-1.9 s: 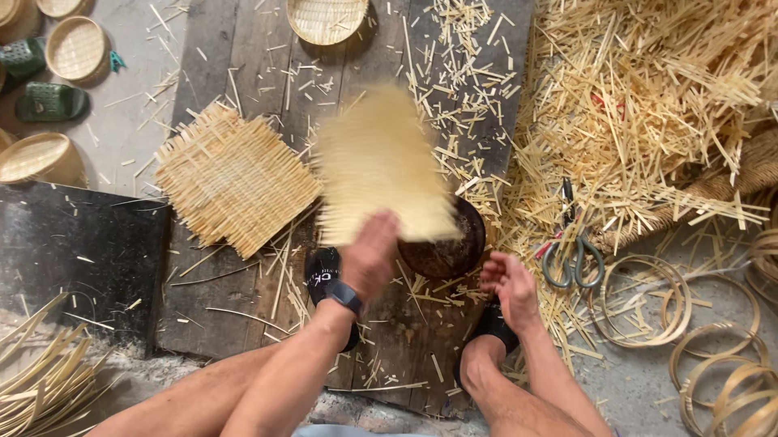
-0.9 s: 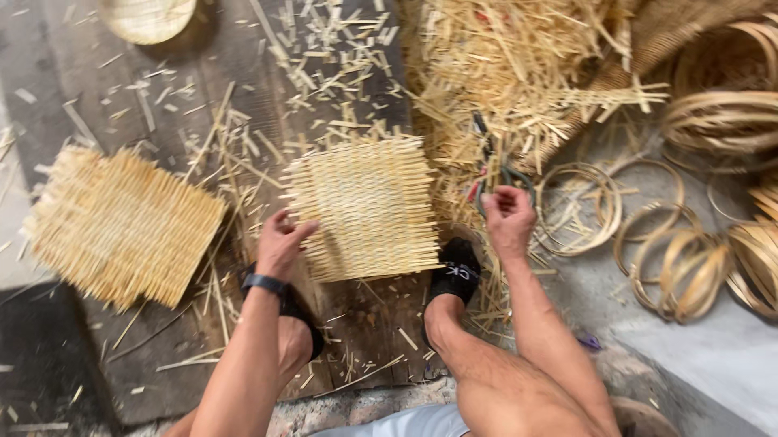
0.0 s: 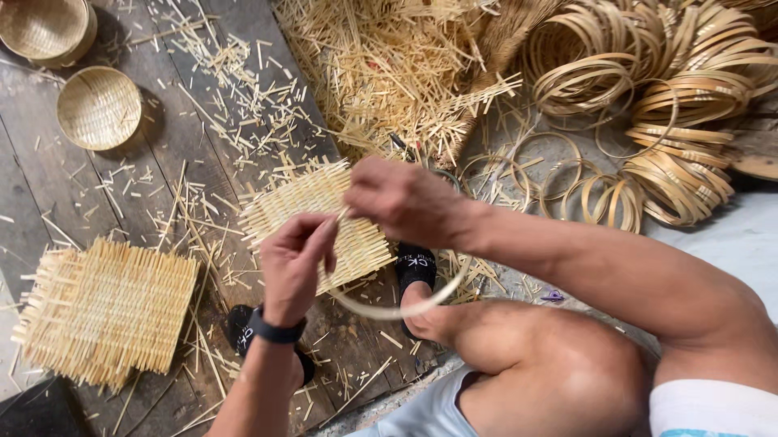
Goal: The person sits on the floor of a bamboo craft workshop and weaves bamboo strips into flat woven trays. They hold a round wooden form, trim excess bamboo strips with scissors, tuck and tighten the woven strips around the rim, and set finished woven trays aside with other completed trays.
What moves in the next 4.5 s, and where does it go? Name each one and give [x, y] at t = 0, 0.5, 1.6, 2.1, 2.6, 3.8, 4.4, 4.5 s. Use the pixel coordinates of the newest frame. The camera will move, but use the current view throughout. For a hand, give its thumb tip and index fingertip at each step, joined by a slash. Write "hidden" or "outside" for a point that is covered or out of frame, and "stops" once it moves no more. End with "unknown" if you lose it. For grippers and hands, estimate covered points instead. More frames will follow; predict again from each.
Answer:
thin bamboo ring: [395, 257] [366, 290] [332, 226] [347, 236] [342, 233] [359, 235] [358, 252] [360, 256]
left hand: [324, 218]/[334, 218] [261, 224]/[285, 267] [252, 226]/[263, 224] [300, 252]/[294, 249] [298, 250]/[290, 250] [321, 207]/[320, 199] [319, 210]/[319, 205] [320, 211]/[321, 211]
right hand: [344, 214]/[357, 203] [294, 255]/[300, 249] [363, 200]/[361, 198] [371, 216]/[371, 209] [369, 212]/[370, 205] [337, 297]/[316, 252] [322, 216]/[321, 202] [324, 207]/[325, 205]

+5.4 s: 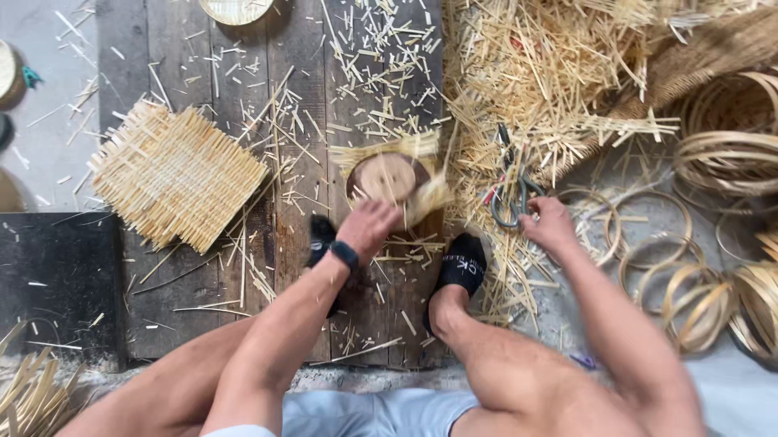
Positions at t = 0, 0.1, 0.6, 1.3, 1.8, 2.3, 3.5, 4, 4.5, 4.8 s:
woven bamboo mat (tray body): [394, 180] [391, 186] [397, 183] [400, 194] [401, 201] [402, 207] [394, 202] stops
round wooden form: [388, 182] [388, 192] [395, 196] [396, 201] [400, 205] [400, 212] stops
green-handled scissors: [513, 185] [513, 184] [516, 216] [466, 202] [471, 198] [466, 192] [461, 200] [469, 199] [465, 197] [473, 207]
left hand: [379, 226]/[398, 209] [379, 245]/[395, 228] [416, 225]/[408, 173] [417, 226]/[387, 175] [405, 235]/[405, 178] [389, 244]/[422, 195] [410, 229]/[397, 182] [412, 235]/[412, 186] [426, 236]/[399, 183] [410, 243]/[407, 185]
right hand: [521, 219]/[531, 206] [510, 220]/[530, 201] [498, 246]/[511, 250] [471, 219]/[489, 218] [482, 210]/[498, 208] [473, 207]/[493, 199] [486, 213]/[487, 208] [477, 229]/[497, 211] [482, 222]/[490, 204] [488, 218]/[498, 207]

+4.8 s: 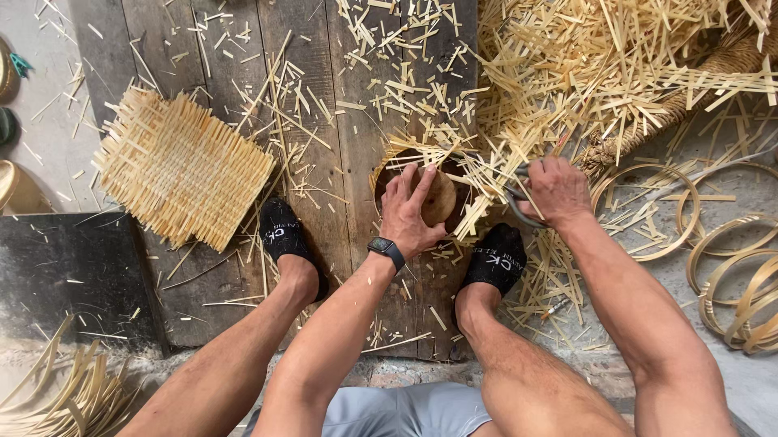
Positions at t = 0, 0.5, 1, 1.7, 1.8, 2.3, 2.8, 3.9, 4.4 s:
round wooden form: [423, 194] [422, 189] [419, 195] [414, 185] [420, 183] [416, 186] [416, 186] [431, 210] [430, 209]
green-handled scissors: [511, 182] [504, 177] [502, 183] [578, 140] [623, 158] [586, 137] [550, 139] [554, 146] [554, 146]
clump of bamboo trimmings: [486, 174] [498, 173] [474, 171] [443, 145] [434, 127] [441, 130] [428, 122] hidden hidden
left hand: [438, 227]/[433, 165] [449, 221]/[432, 167] [436, 225]/[443, 170] [440, 187]/[403, 152] [433, 171]/[398, 159] [422, 93]/[361, 103] [395, 120]/[387, 132] [396, 166]/[392, 170] [413, 167]/[401, 148]
right hand: [528, 190]/[541, 178] [532, 163]/[537, 169] [518, 187]/[526, 172] [565, 150]/[592, 169] [613, 167]/[648, 184] [578, 147]/[602, 152] [537, 173]/[557, 156] [481, 216]/[478, 211] [480, 210]/[478, 206]

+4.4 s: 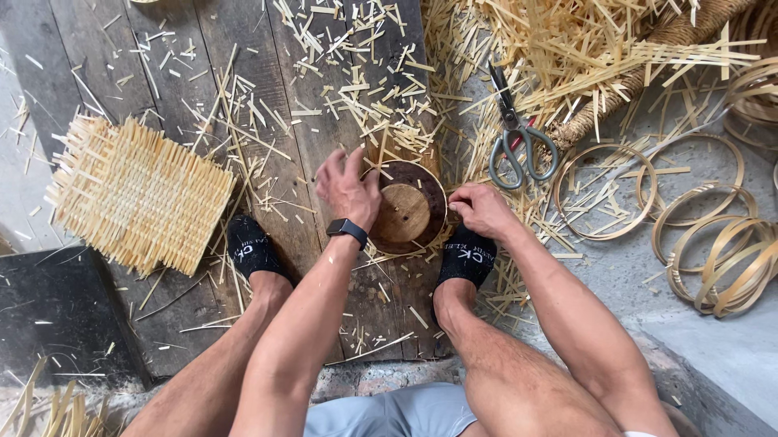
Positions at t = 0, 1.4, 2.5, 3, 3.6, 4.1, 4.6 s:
woven bamboo mat (tray body): hidden hidden hidden hidden hidden [370, 184] outside
thin bamboo ring: hidden hidden hidden hidden hidden [370, 184] outside
round wooden form: [402, 209] [402, 201] [403, 195] [402, 193] [403, 218] [450, 198] [469, 203]
green-handled scissors: [515, 134] [517, 157] stops
left hand: [381, 169]/[367, 151] [404, 158]/[384, 139] [373, 226]/[375, 222] [372, 219]/[372, 209] [363, 187]/[373, 207] [325, 191]/[340, 195] [349, 88]/[356, 85]
right hand: [452, 205]/[450, 201] [509, 183]/[541, 165] [444, 212]/[442, 209] [441, 201]/[456, 188] [393, 248]/[397, 191] [449, 231]/[460, 169] [472, 228]/[484, 171]

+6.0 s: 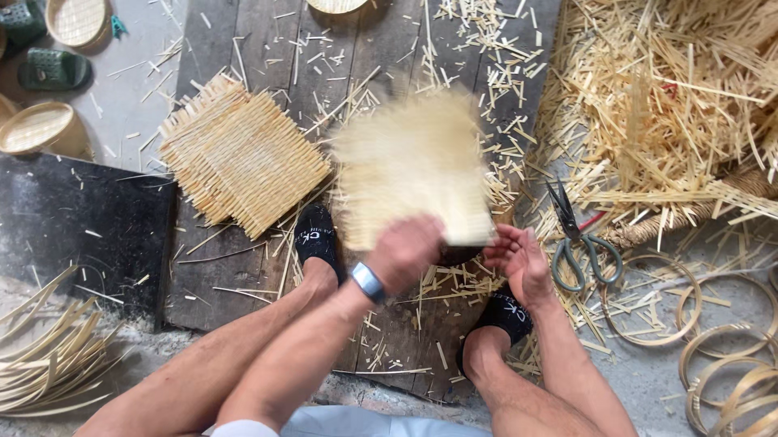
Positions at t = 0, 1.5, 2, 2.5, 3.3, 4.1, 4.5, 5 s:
woven bamboo mat (tray body): [411, 174] [454, 218] stops
thin bamboo ring: [650, 300] [650, 300] [728, 299] [458, 284] [460, 225] [449, 217] [446, 211] [455, 212]
left hand: [428, 237]/[440, 226] [361, 174]/[329, 147] [509, 224]/[506, 200] [434, 178]/[441, 242] [431, 167]/[417, 192] [403, 203]/[402, 197] [402, 196]/[399, 190] [412, 195]/[408, 188]
right hand: [522, 232]/[499, 230] [659, 336]/[661, 332] [751, 287]/[740, 292] [436, 246]/[457, 247] [544, 199]/[527, 225] [494, 221]/[500, 215] [493, 216]/[499, 211] [498, 214]/[504, 210]

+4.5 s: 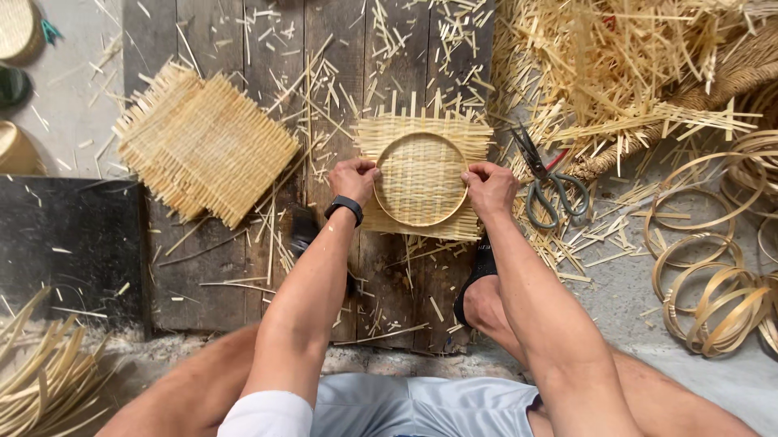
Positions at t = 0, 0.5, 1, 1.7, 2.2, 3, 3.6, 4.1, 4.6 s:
green-handled scissors: [547, 182] [547, 182] [547, 182] [547, 182] [547, 182] [536, 185] [530, 216] [499, 201] [490, 193]
woven bamboo mat (tray body): [422, 177] [422, 177] [422, 177] [418, 162] [422, 181] [425, 183] [443, 183] [437, 185] [438, 190]
thin bamboo ring: [421, 180] [428, 179] [430, 183] [424, 190] [424, 197] hidden hidden hidden hidden
left hand: [375, 168]/[371, 164] [385, 166]/[380, 160] [388, 171]/[383, 166] [426, 144]/[430, 140] [421, 143]/[420, 152] [418, 235]/[422, 217] [446, 233]/[465, 179] [439, 224]/[424, 165] [420, 229]/[448, 175]
right hand: [465, 173]/[470, 168] [470, 171]/[475, 167] [466, 172]/[476, 164] [421, 193]/[419, 164] [437, 144]/[433, 146] [533, 217]/[556, 194] [519, 226]/[540, 224] [514, 202]/[525, 202] [500, 206]/[523, 194]

